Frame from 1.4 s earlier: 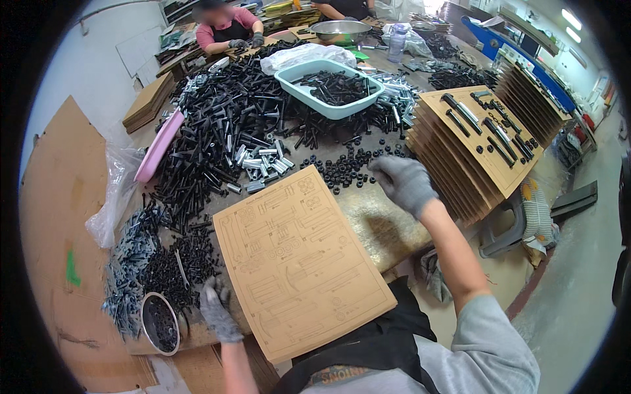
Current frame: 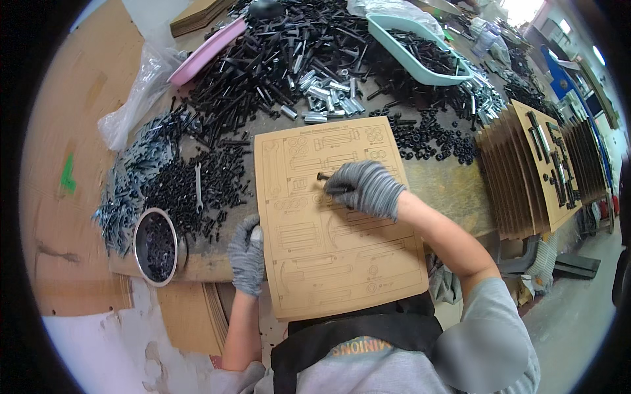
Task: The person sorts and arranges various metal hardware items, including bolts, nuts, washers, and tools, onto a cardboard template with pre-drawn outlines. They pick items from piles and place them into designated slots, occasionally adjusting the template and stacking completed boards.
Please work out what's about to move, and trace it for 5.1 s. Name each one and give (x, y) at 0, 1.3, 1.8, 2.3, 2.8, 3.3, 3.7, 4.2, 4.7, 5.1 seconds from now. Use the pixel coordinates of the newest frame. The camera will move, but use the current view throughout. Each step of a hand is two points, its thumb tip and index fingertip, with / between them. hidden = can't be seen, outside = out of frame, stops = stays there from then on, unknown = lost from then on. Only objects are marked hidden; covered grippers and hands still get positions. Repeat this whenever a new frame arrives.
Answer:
black bolt: hidden (331, 203) (334, 199) (338, 161) (336, 163) (341, 161) stops
black bolt: (327, 178) (357, 187) (340, 194) (338, 158) (336, 160) (341, 157) stops
handful of short black screws: hidden hidden hidden hidden hidden hidden (209, 174) (264, 193) (338, 216) (338, 216)
left hand: (259, 229)/(256, 219) (319, 210)/(305, 194) (331, 203)/(323, 189) (310, 172)/(306, 160) (311, 172)/(309, 163) (250, 185)/(235, 170) (224, 170)/(220, 173) (314, 173)/(309, 171) (303, 206)/(304, 199) (333, 202)/(327, 195)
right hand: (338, 193)/(331, 181) (366, 195)/(369, 185) (349, 198)/(348, 188) (343, 167)/(344, 157) (342, 166)/(342, 158) (376, 162)/(375, 145) (402, 168)/(401, 161) (358, 184)/(358, 178) (362, 201)/(361, 191) (354, 193)/(352, 186)

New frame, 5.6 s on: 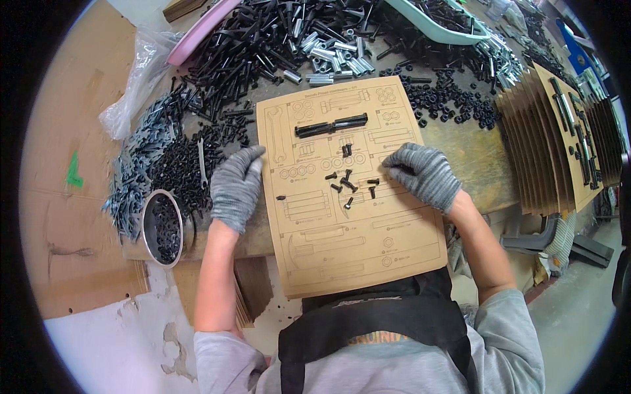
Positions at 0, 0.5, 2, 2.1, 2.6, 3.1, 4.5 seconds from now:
left hand: (263, 161)/(264, 150) (253, 224)/(246, 213) (346, 152)/(333, 142) (348, 153)/(337, 134) (349, 151)/(340, 134) (343, 153)/(335, 146) (350, 210)/(345, 203)
right hand: (389, 170)/(389, 162) (382, 183)/(381, 174) (357, 138)/(358, 133) (357, 139)/(358, 132) (358, 139)/(358, 131) (354, 149)/(362, 144) (372, 190)/(378, 185)

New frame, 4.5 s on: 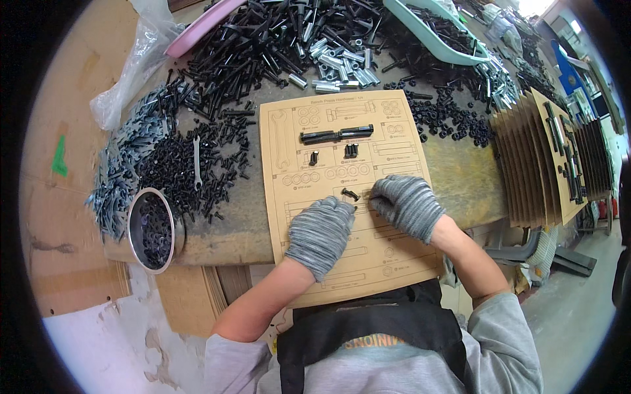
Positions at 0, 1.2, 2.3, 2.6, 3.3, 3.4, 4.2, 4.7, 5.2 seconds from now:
handful of short black screws: (351, 197) (312, 158) stops
flat silver wrench: (197, 163) (197, 163) (197, 163) (198, 163) (197, 145) (203, 134) (278, 197) (302, 202) (290, 148)
left hand: (351, 220)/(345, 212) (314, 165)/(309, 151) (159, 141)/(160, 139) (167, 128)/(163, 128) (168, 124)/(170, 119) (164, 123)/(164, 120) (276, 179)/(294, 182) (297, 189)/(308, 201) (278, 162)/(279, 153)
right hand: (374, 201)/(379, 196) (324, 155)/(324, 152) (222, 173)/(228, 164) (199, 175)/(218, 161) (211, 153)/(218, 153) (218, 141)/(224, 141) (298, 159)/(295, 140) (331, 187)/(314, 166) (301, 122)/(295, 116)

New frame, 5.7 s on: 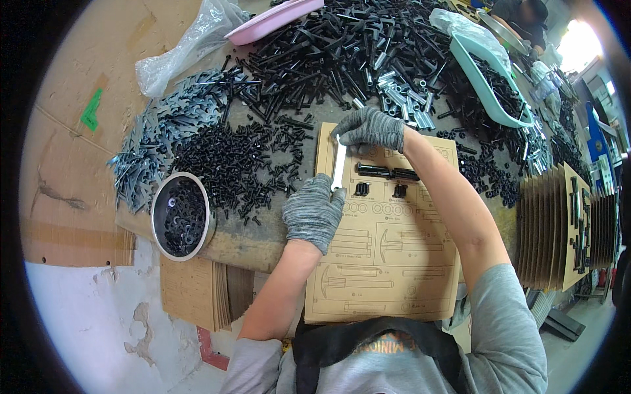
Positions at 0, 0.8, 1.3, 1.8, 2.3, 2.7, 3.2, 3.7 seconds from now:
long black bolt: hidden hidden hidden hidden (422, 255) (437, 202) (437, 196) (435, 196)
long black bolt: hidden hidden hidden (352, 192) (395, 262) (433, 184) (435, 191) (435, 192)
left hand: (339, 192)/(326, 187) (338, 167)/(320, 168) (281, 101)/(263, 102) (343, 197)/(343, 185) (389, 271)/(383, 259) (434, 185)/(432, 170) (422, 197)/(427, 183) (422, 198)/(424, 184)
right hand: (340, 141)/(334, 136) (331, 391)/(277, 342) (521, 209)/(475, 167) (428, 241)/(429, 213) (437, 261)/(437, 253) (447, 208)/(449, 199) (443, 205)/(449, 195) (446, 206)/(451, 193)

